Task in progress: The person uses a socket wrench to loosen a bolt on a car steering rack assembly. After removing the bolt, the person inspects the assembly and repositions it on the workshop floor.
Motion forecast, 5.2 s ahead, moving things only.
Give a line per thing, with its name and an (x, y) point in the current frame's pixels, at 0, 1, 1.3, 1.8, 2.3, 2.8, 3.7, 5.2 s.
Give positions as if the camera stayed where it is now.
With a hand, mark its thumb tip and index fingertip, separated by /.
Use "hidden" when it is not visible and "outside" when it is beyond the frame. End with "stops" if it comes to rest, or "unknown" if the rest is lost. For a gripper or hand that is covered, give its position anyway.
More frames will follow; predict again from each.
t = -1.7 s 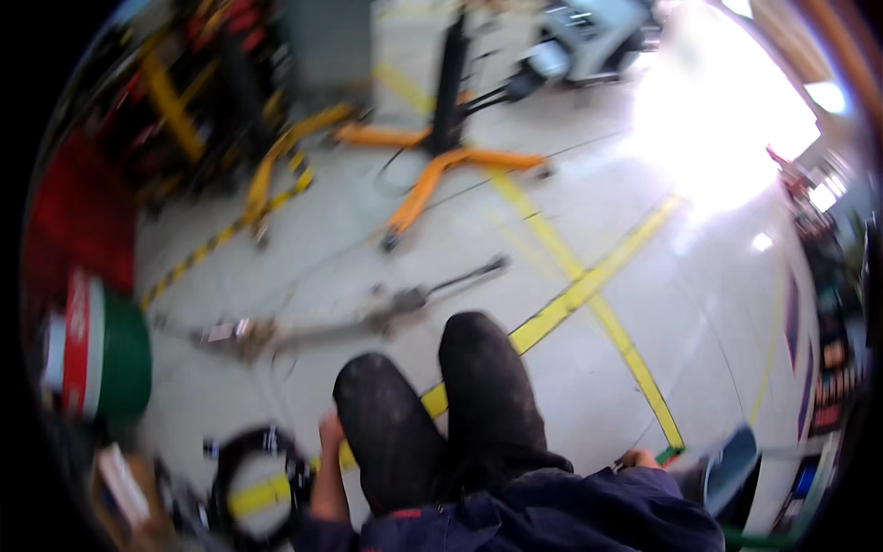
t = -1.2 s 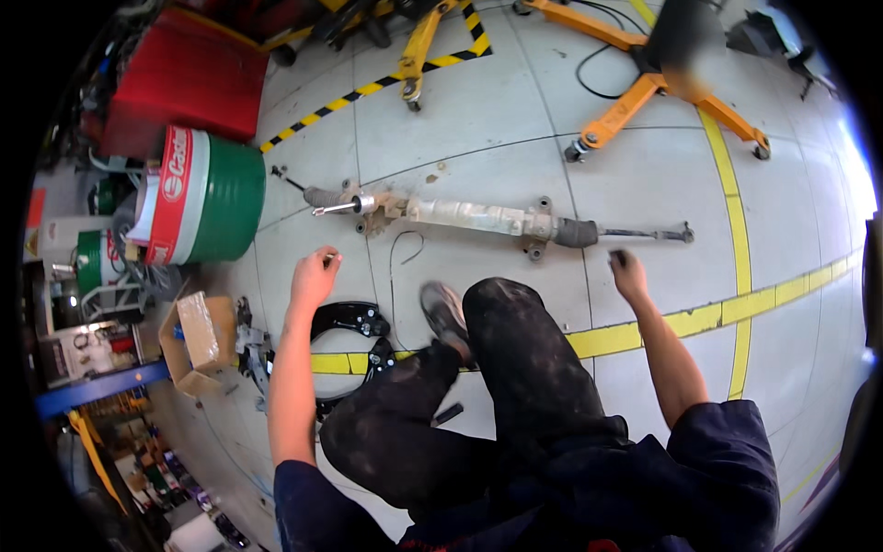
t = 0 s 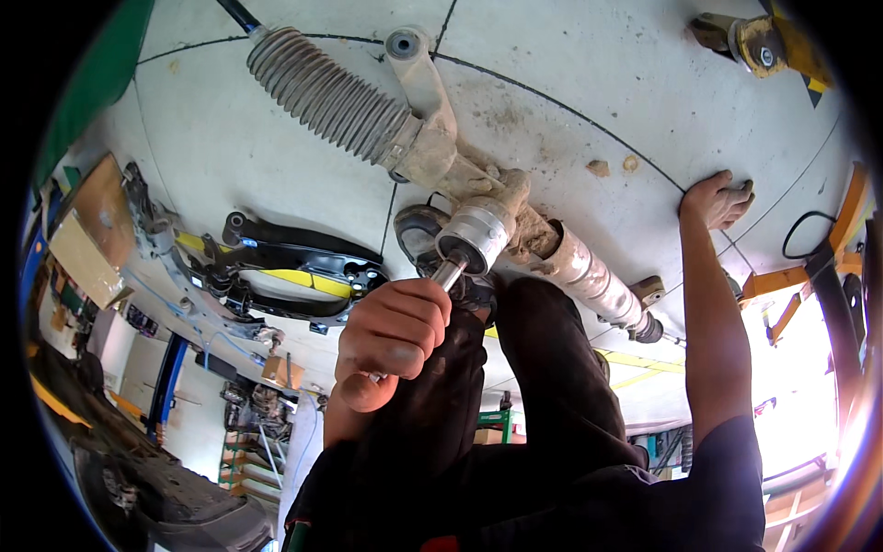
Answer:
dirty steering rack assembly with splined shaft: (524, 229) (514, 240) (514, 240) (492, 236) (417, 168) (419, 192) (450, 210) (522, 233)
left hand: (361, 389)/(398, 366) (210, 505)/(276, 461) (420, 397)/(351, 340) (440, 369)/(400, 338) (416, 360)/(432, 354) (402, 404)/(410, 387) (422, 381)/(410, 362) (400, 392)/(380, 360)

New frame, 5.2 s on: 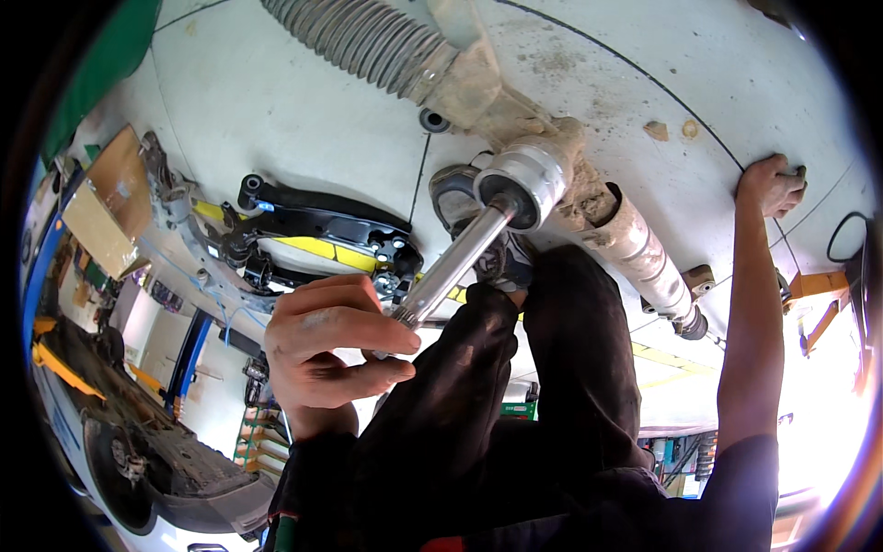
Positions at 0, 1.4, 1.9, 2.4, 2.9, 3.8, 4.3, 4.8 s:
dirty steering rack assembly with splined shaft: (579, 190) (572, 146) (582, 188) (569, 174) stops
left hand: (421, 378)/(397, 334) (594, 222)/(599, 212) (573, 210)/(604, 188) (404, 249)/(403, 237) (430, 225)/(426, 203) (419, 211)/(429, 208) (421, 218)/(424, 209) (418, 215)/(424, 213)
right hand: (780, 154)/(802, 170) (783, 153)/(805, 170) (778, 136)/(803, 155) stops

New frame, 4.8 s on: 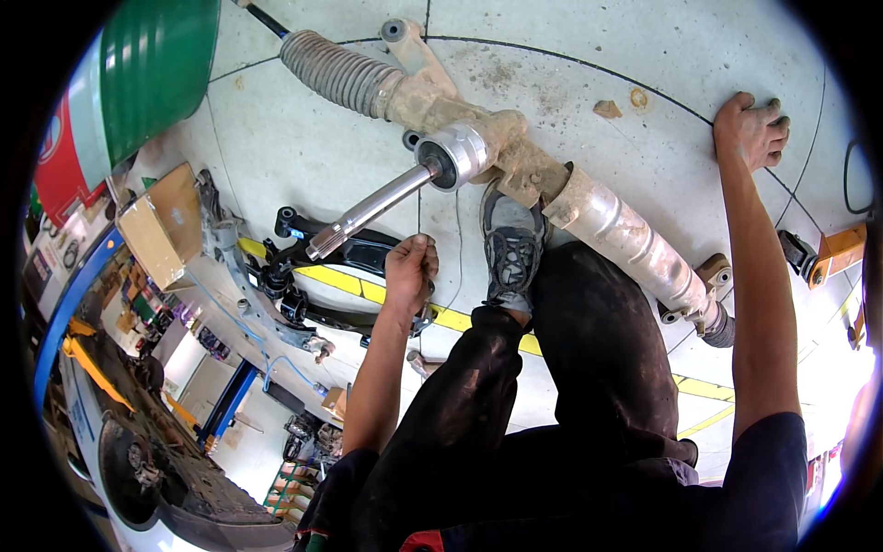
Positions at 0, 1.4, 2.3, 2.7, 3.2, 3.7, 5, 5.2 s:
left hand: (425, 239)/(433, 239) (397, 216)/(399, 216) (395, 213)/(402, 216) (399, 214)/(402, 217) (396, 214)/(399, 218) (397, 216)/(400, 219) (403, 212)/(400, 202) (404, 211)/(399, 204)

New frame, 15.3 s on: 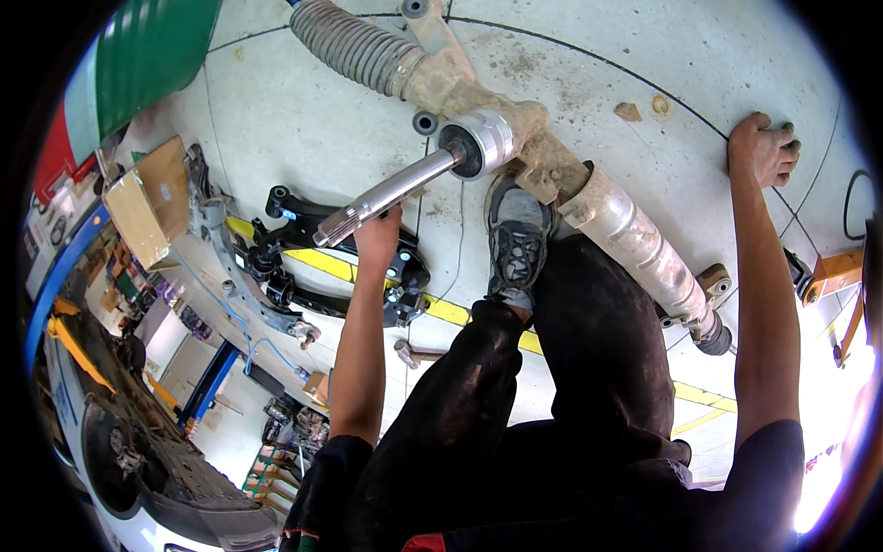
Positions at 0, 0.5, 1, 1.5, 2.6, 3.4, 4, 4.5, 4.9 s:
left hand: (395, 205)/(395, 199) (395, 199)/(395, 197) (397, 197)/(395, 198) (393, 200)/(392, 193) (391, 193)/(393, 206) (396, 199)/(396, 202) (390, 197)/(390, 207) (414, 196)/(399, 198) (408, 188)/(395, 209)

